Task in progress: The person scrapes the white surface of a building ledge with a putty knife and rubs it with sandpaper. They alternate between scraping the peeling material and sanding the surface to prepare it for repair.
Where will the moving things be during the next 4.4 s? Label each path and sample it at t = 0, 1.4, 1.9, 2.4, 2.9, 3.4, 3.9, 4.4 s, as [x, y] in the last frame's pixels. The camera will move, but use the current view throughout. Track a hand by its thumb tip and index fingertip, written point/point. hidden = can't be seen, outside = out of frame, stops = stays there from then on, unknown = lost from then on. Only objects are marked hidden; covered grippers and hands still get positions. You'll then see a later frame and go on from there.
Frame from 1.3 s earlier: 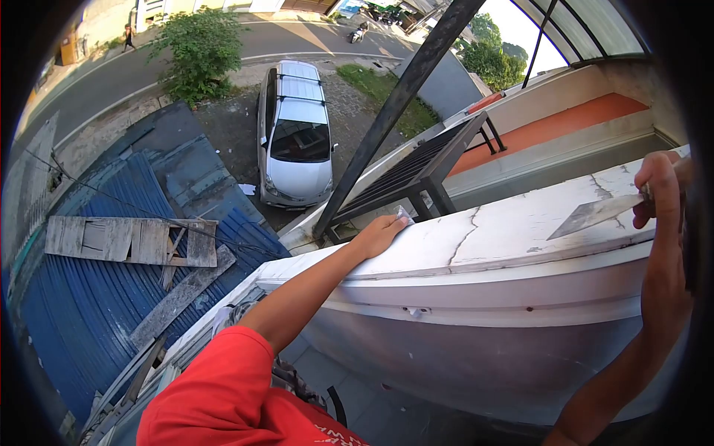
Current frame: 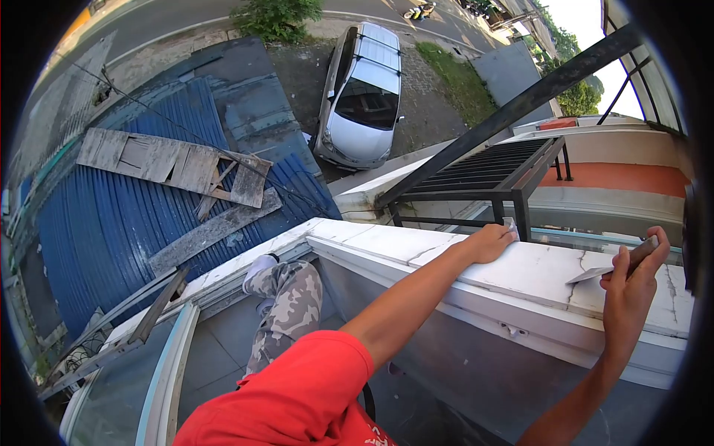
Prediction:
metal putty knife: [614, 268] [560, 298] [511, 294] [499, 257] [460, 262] [456, 267] [415, 294] [435, 296]
folded sandpaper sheet: [512, 229] [526, 235] [523, 255] [520, 276] [482, 287] [495, 301] [429, 308] [448, 309]
left hand: [514, 234]/[507, 242] [515, 258]/[521, 214] [513, 270]/[503, 281] [503, 250]/[507, 261] [469, 266]/[473, 254] [462, 273]/[465, 264] [419, 306]/[417, 293] [428, 308]/[434, 283]
right hand: [620, 248]/[638, 228] [552, 294]/[575, 292] [512, 306]/[516, 302] [485, 307]/[490, 291] [478, 313]/[449, 285] [489, 322]/[482, 319] [424, 317]/[412, 306] [425, 318]/[438, 293]

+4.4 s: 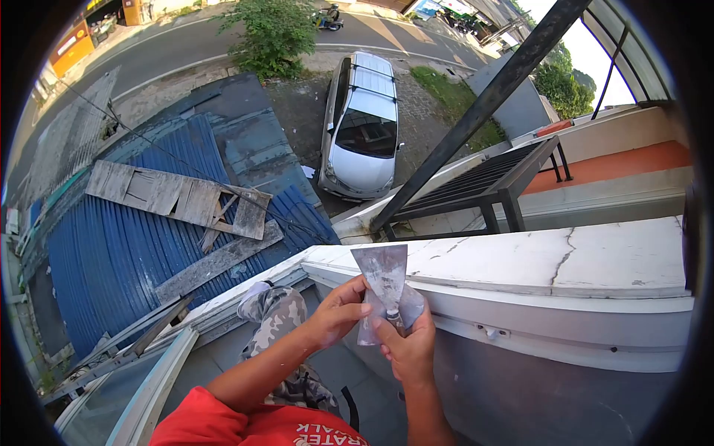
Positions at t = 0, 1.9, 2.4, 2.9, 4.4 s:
folded sandpaper sheet: [404, 310] [563, 241] [589, 225] [591, 222] [592, 221]
left hand: [376, 307]/[388, 282] [554, 262]/[563, 250] [581, 251]/[585, 233] [597, 224]/[592, 237] [599, 220]/[586, 229]

